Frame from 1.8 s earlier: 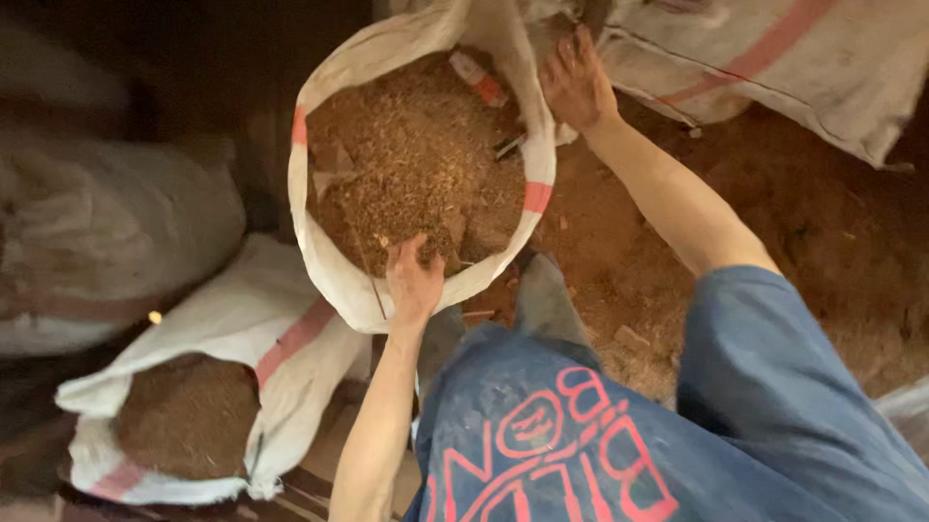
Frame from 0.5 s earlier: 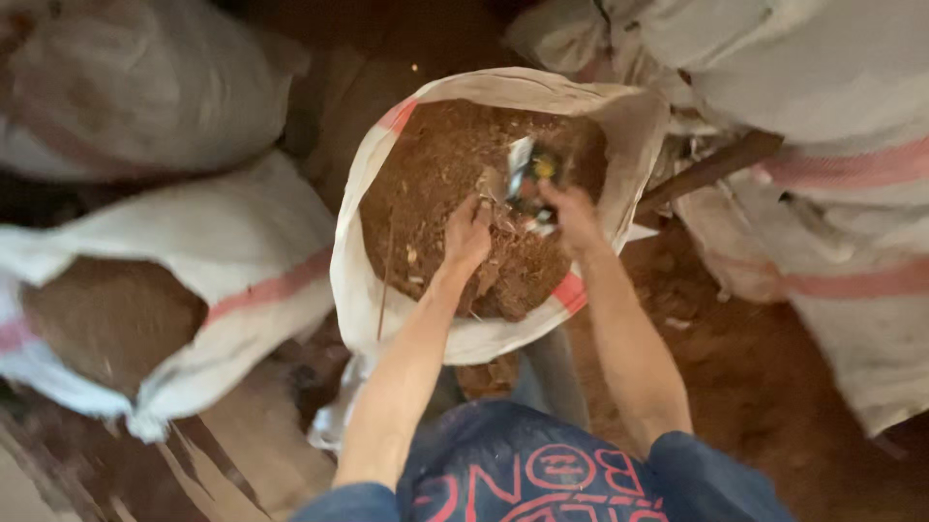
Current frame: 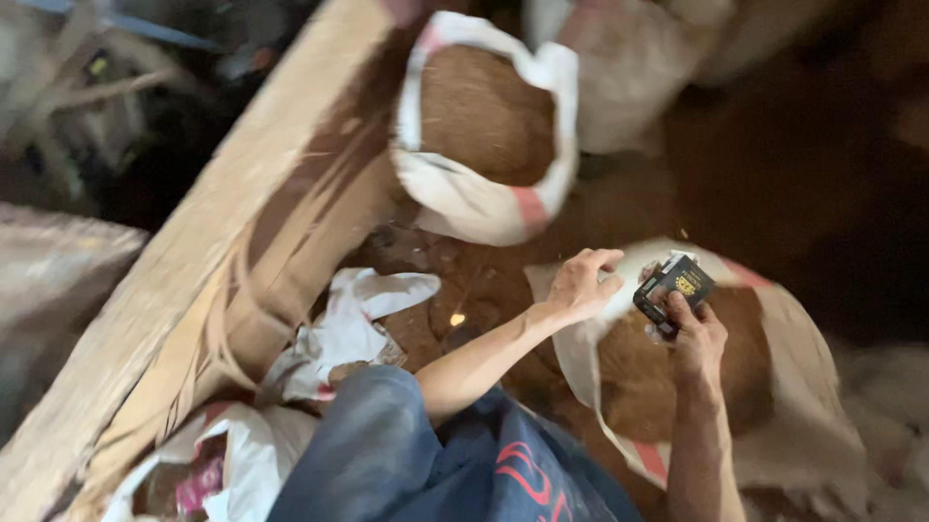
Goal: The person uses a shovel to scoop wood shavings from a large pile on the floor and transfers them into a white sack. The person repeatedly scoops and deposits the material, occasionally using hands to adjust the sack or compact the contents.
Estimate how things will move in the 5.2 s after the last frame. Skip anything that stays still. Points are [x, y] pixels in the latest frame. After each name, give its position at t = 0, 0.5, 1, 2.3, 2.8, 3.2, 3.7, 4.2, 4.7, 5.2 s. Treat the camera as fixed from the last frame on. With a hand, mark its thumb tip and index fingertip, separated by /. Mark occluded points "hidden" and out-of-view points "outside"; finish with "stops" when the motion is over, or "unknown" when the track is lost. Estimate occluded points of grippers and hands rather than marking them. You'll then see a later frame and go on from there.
wooden-handled shovel with flat white blade: [870, 181] [870, 181] [870, 181] [761, 299] [762, 496] outside outside outside outside outside
open white sack with red stripes holding wood shavings: [697, 370] [697, 370] [675, 160] [553, 240] [589, 259] stops
litter bunch (black cigarette pack and orange-white wrapper): [672, 290] [145, 23] hidden hidden hidden hidden hidden hidden hidden hidden
left hand: [614, 280]/[611, 257] [555, 224]/[557, 211] [609, 183]/[583, 153] [589, 343]/[594, 314] [658, 424]/[672, 409] outside outside outside outside outside
right hand: [677, 294]/[672, 290] [307, 78]/[344, 53] [694, 223]/[709, 229] [855, 219]/[824, 191] [718, 511]/[698, 513] outside outside/[898, 519] outside outside [911, 464]/[887, 456]

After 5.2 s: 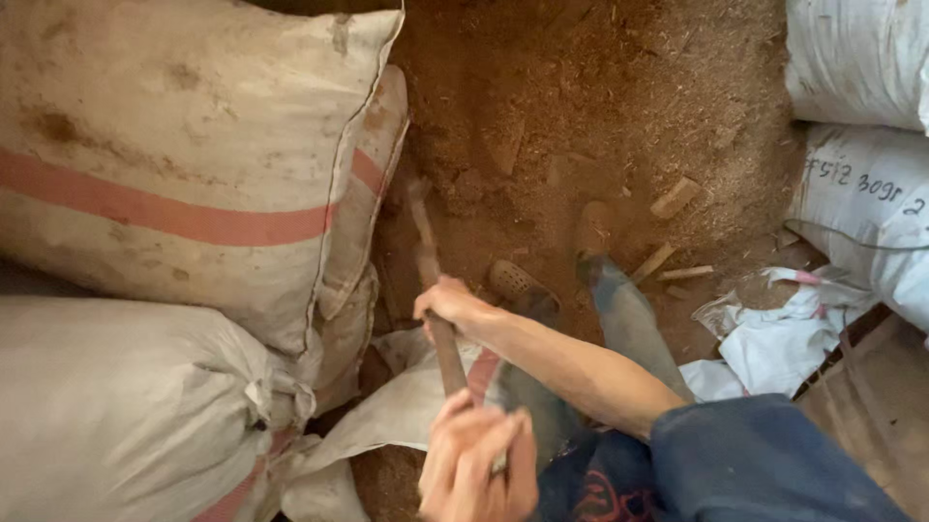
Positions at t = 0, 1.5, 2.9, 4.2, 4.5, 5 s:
wooden-handled shovel with flat white blade: [428, 261] [429, 317] [396, 101] [556, 335] [620, 355] [658, 398]
left hand: [520, 410]/[509, 423] [515, 464]/[509, 485] [482, 171]/[484, 176] outside [629, 514]/[620, 501] [652, 439]/[641, 431]
right hand: [417, 304]/[425, 287] [447, 308]/[447, 295] [407, 94]/[399, 111] [585, 399]/[589, 365] [661, 441]/[669, 407] [696, 485]/[700, 458]

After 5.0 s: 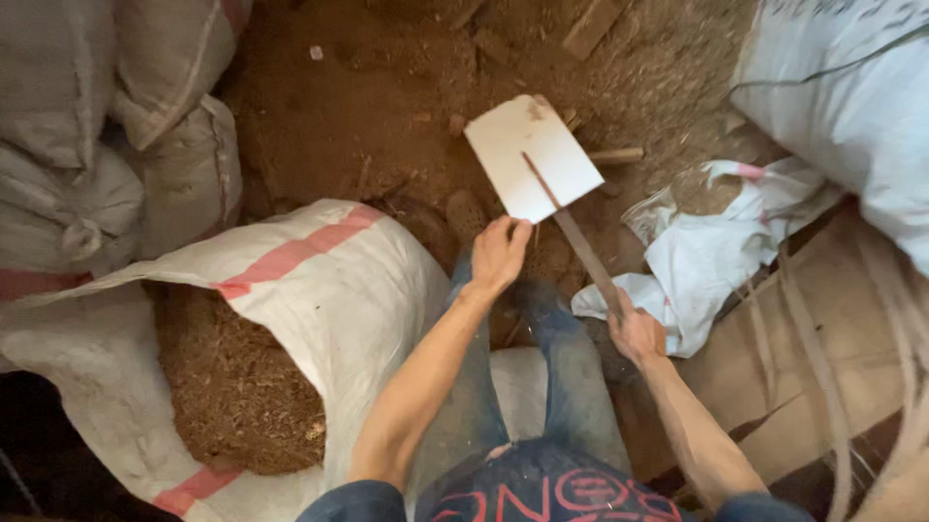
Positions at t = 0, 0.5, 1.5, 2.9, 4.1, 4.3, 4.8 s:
wooden-handled shovel with flat white blade: [566, 220] [519, 134] [473, 104] [427, 251] [475, 254] [480, 237] [486, 218]
open white sack with red stripes holding wood shavings: [247, 370] [247, 370] [247, 370] [196, 323] [237, 281] [271, 332] [271, 332]
left hand: [525, 227]/[518, 230] [524, 225]/[523, 228] [460, 179]/[460, 182] outside [260, 442]/[228, 430] [494, 375]/[483, 343] [541, 286]/[542, 280]
right hand: [610, 319]/[617, 287] [555, 216]/[564, 194] [464, 105]/[483, 98] [438, 280]/[445, 253] [491, 292]/[499, 268] [481, 269]/[495, 249] [550, 325]/[556, 299]

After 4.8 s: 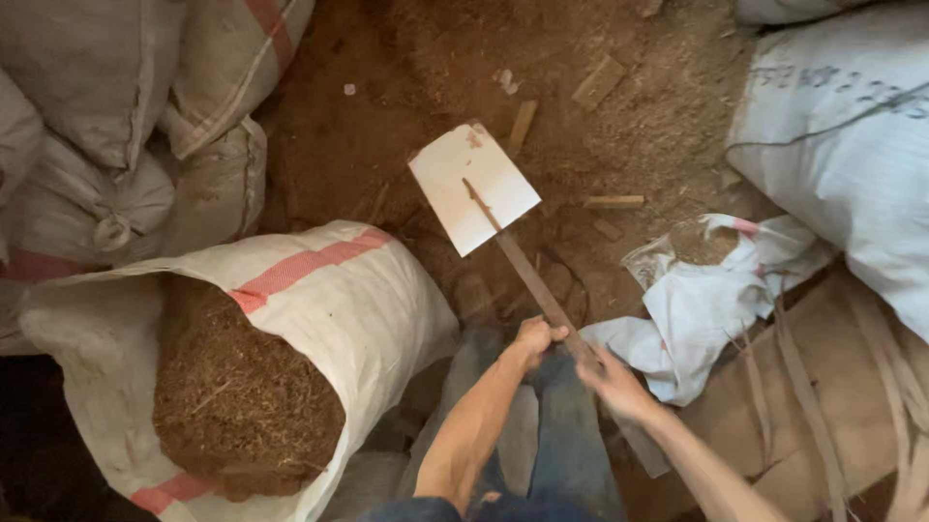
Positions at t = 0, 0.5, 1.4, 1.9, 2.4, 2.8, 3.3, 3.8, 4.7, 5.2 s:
wooden-handled shovel with flat white blade: [511, 246] [486, 178] [489, 118] [482, 104] [476, 49] [485, 58] [514, 92] [517, 175] [240, 178] [479, 54]
open white sack with red stripes holding wood shavings: [239, 377] [239, 377] [239, 377] [239, 377] [239, 377] [239, 377] [239, 377] [239, 377] [202, 253] [267, 205]
left hand: [565, 328]/[566, 322] [539, 289]/[527, 275] [506, 227]/[495, 224] [496, 170]/[499, 172] [428, 138]/[428, 143] [404, 182]/[401, 187] [383, 221]/[379, 219] [263, 445]/[256, 446] [234, 415]/[180, 427] [261, 371]/[205, 375]
right hand: [578, 368]/[584, 341] [542, 303]/[547, 288] [510, 232]/[516, 227] [511, 185]/[518, 188] [470, 57]/[495, 65] [480, 56]/[500, 73] [519, 100]/[542, 106] [525, 184]/[551, 171] [247, 184]/[281, 114] [502, 95]/[588, 69]

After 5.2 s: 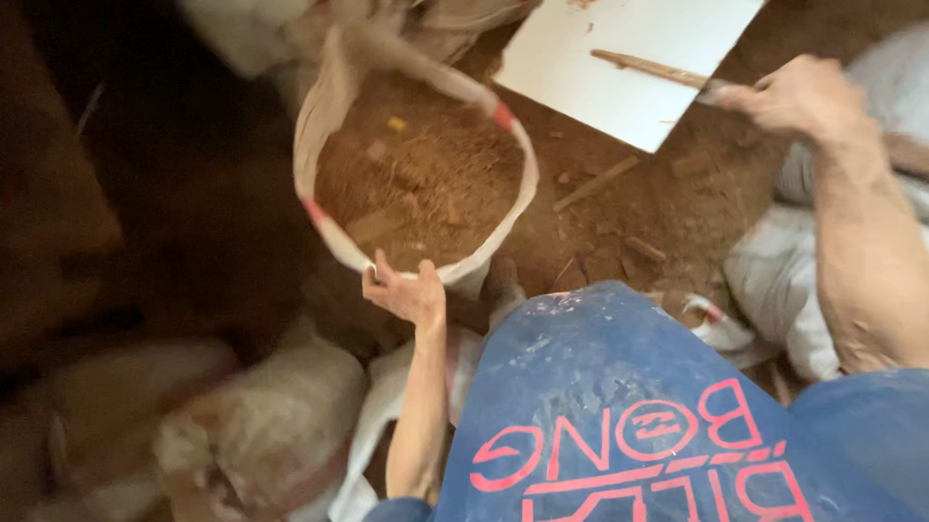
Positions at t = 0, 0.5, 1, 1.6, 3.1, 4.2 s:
wooden-handled shovel with flat white blade: [697, 83] [669, 222] [622, 127] [516, 22] outside outside
open white sack with red stripes holding wood shavings: [414, 171] [349, 299] stops
left hand: [420, 267]/[380, 256] [693, 272]/[709, 247] [712, 211]/[749, 177] outside outside outside
right hand: [713, 103]/[753, 108] [678, 252]/[682, 231] [619, 161]/[613, 151] [512, 64]/[508, 71] outside [609, 2]/[600, 12]

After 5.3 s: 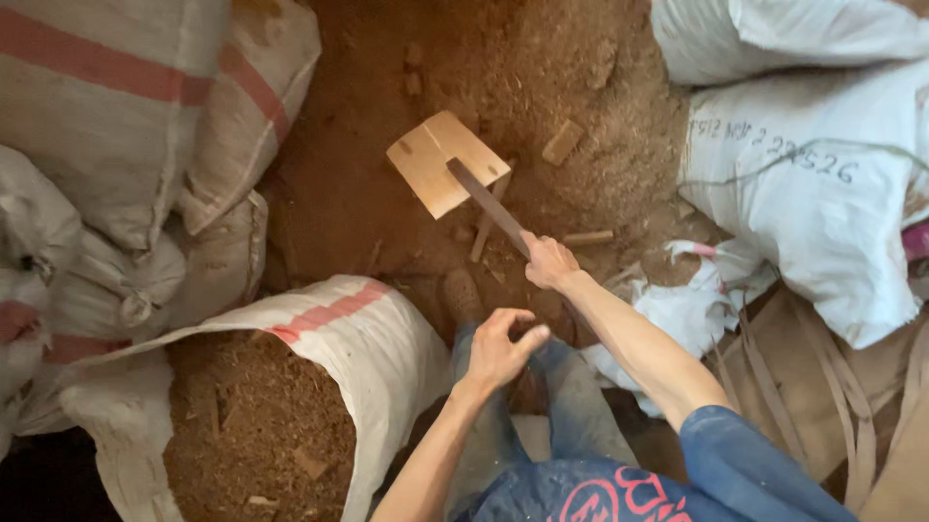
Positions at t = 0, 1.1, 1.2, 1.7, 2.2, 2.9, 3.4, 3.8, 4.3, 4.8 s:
wooden-handled shovel with flat white blade: [488, 203] [583, 309] [580, 297] [571, 295] [538, 233] [488, 161] [502, 161] [517, 161] [511, 236] [378, 326]
open white sack with red stripes holding wood shavings: [261, 413] [261, 413] [261, 413] [261, 413] [261, 413] [261, 413] [261, 413] [261, 413] [261, 413] [247, 326]
left hand: [546, 333]/[532, 318] [567, 325]/[544, 320] [556, 330]/[538, 328] [536, 316]/[530, 317] [556, 291]/[552, 291] [484, 248]/[481, 248] [469, 257]/[466, 257] [464, 305]/[460, 301] outside [269, 503]/[226, 509]
right hand: [533, 265]/[523, 230] [616, 380]/[624, 352] [606, 363]/[615, 338] [609, 359]/[613, 334] [566, 288]/[572, 268] [495, 197]/[511, 191] [513, 184]/[528, 190] [537, 188]/[548, 190] [558, 272]/[571, 261] [429, 335]/[462, 295]

